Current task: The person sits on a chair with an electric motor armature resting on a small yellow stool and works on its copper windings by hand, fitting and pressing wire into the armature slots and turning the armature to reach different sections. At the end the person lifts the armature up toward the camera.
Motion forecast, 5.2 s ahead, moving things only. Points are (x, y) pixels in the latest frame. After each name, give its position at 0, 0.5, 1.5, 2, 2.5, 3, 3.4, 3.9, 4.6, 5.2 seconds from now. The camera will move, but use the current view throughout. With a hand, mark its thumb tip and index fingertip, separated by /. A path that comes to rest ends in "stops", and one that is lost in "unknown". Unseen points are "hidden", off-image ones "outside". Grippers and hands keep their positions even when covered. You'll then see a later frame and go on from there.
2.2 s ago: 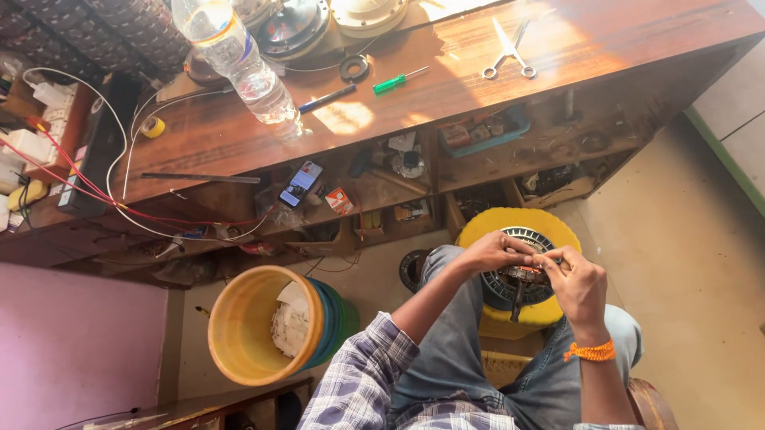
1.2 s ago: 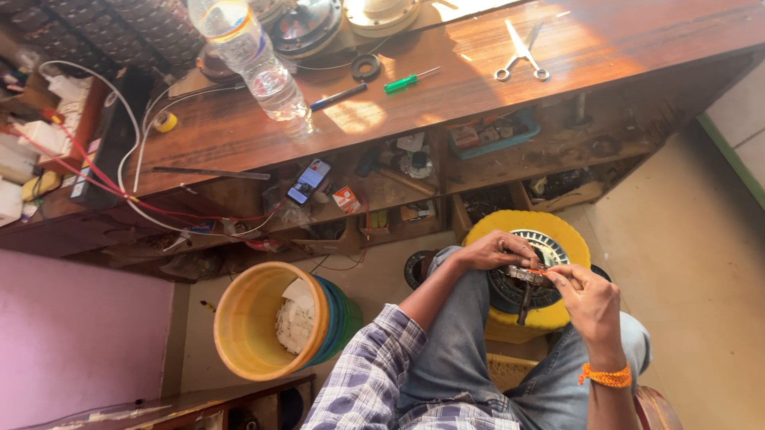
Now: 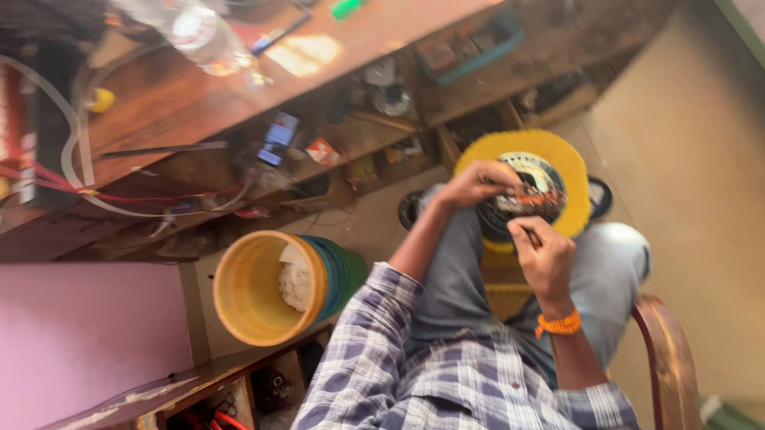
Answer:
left hand: (517, 194)/(522, 191) (518, 188)/(530, 185) (519, 190)/(529, 183) (525, 216)/(528, 192) (525, 211)/(535, 189) (525, 212)/(539, 185) (526, 207)/(532, 185) (527, 207)/(534, 186) (531, 209)/(540, 189) (531, 212)/(536, 189)
right hand: (514, 224)/(517, 226) (521, 216)/(520, 214) (516, 224)/(515, 217) (544, 230)/(545, 226) (551, 226)/(551, 223) (554, 227)/(554, 221) (560, 223)/(561, 222) (553, 232)/(546, 220) (553, 228)/(552, 221) (561, 224)/(558, 219)

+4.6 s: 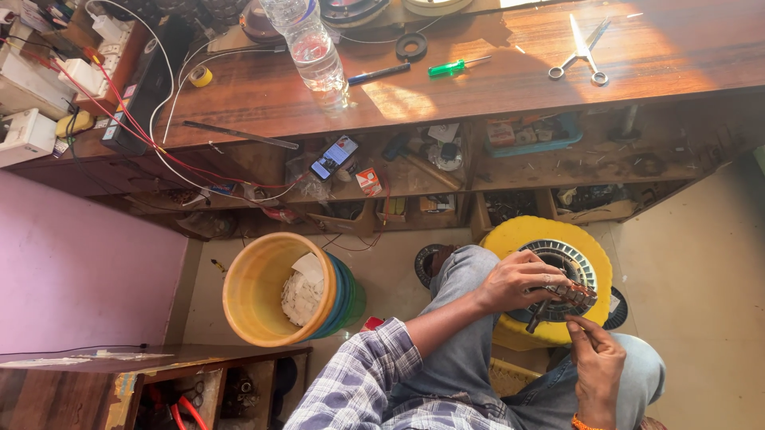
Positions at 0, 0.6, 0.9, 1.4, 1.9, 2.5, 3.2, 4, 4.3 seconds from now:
left hand: (556, 299)/(570, 282) (555, 302)/(566, 282) (556, 300)/(570, 282) (555, 302)/(566, 285) (553, 308)/(563, 283) (557, 308)/(565, 284) (579, 278)/(581, 269) (559, 278)/(566, 281) (558, 279)/(565, 281)
right hand: (570, 324)/(570, 317) (579, 323)/(577, 318) (586, 335)/(580, 326) (591, 290)/(588, 291) (578, 288)/(581, 286) (580, 270)/(583, 270) (586, 267)/(594, 270) (546, 293)/(552, 298) (543, 296)/(546, 300)

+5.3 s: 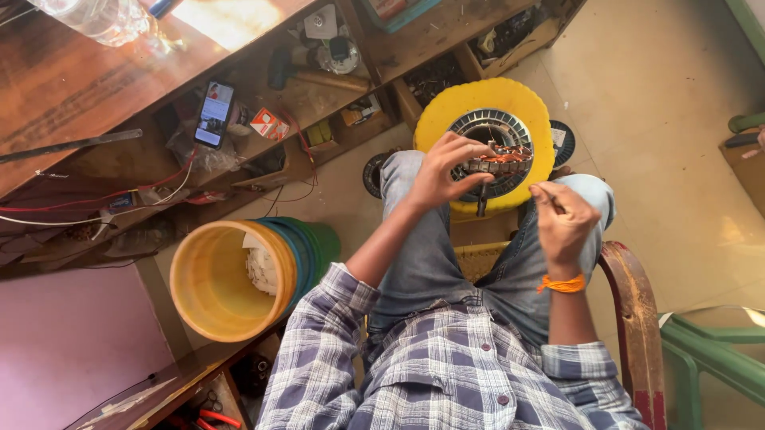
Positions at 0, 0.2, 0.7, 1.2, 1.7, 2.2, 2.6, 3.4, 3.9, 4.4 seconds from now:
left hand: (489, 181)/(489, 153) (496, 178)/(491, 152) (498, 176)/(492, 151) (502, 142)/(510, 136) (476, 157)/(481, 155) (479, 157)/(482, 153) (477, 153)/(489, 147) (479, 167)/(489, 149) (497, 171)/(501, 145) (501, 174)/(503, 152)
right hand: (535, 184)/(540, 183) (532, 177)/(538, 173) (509, 135)/(512, 135) (520, 143)/(528, 140) (497, 198)/(500, 199) (483, 205)/(484, 205) (486, 203)/(482, 197) (487, 205)/(485, 198) (536, 184)/(537, 181) (530, 141)/(532, 141)

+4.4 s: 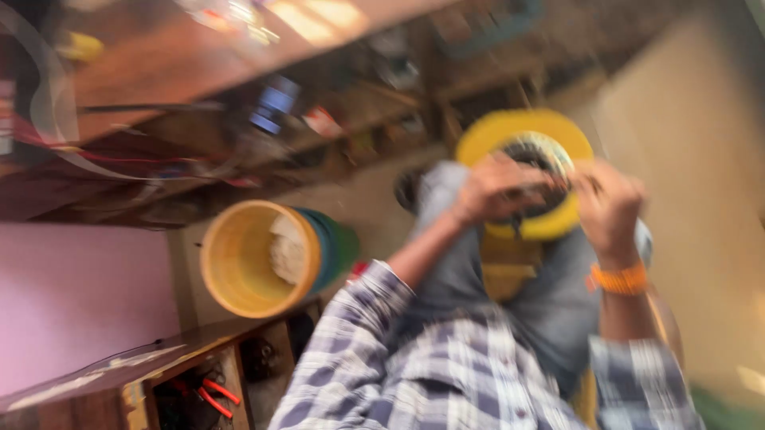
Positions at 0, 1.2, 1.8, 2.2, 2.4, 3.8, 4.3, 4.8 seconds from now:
left hand: (540, 201)/(546, 179) (533, 175)/(536, 176) (523, 179)/(531, 172) (521, 179)/(534, 172) (527, 178)/(536, 172) (535, 207)/(543, 181) (538, 208)/(542, 181) (539, 173)/(543, 167)
right hand: (575, 174)/(576, 174) (537, 186)/(547, 186) (545, 198)/(545, 193) (524, 214)/(525, 209) (533, 219)/(535, 216) (564, 179)/(562, 173) (554, 170)/(554, 166) (553, 169)/(559, 167)

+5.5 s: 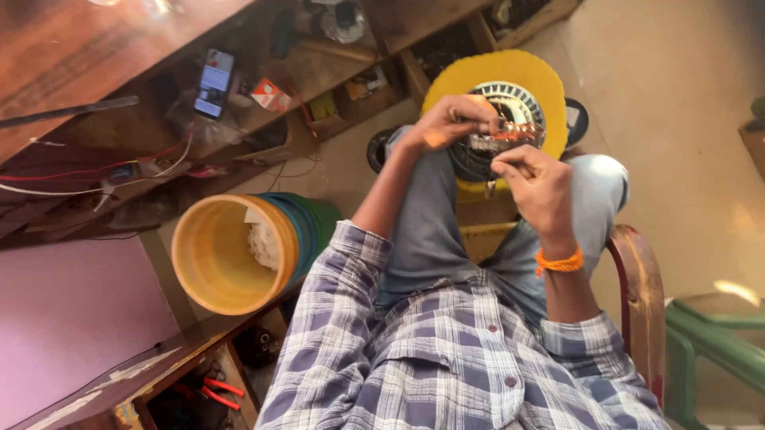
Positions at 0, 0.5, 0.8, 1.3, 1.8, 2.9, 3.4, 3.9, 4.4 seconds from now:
left hand: (487, 133)/(492, 131) (487, 127)/(494, 127) (514, 158)/(515, 127) (510, 153)/(511, 122) (515, 137)/(507, 116) (485, 127)/(498, 121) (488, 123)/(499, 116) (491, 150)/(496, 125) (490, 148)/(488, 124)
right hand: (499, 168)/(500, 167) (499, 178)/(501, 178) (526, 168)/(527, 167) (533, 146)/(536, 137) (524, 107)/(526, 102) (489, 152)/(495, 148) (487, 163)/(487, 160) (499, 163)/(501, 158) (501, 156)/(498, 145)

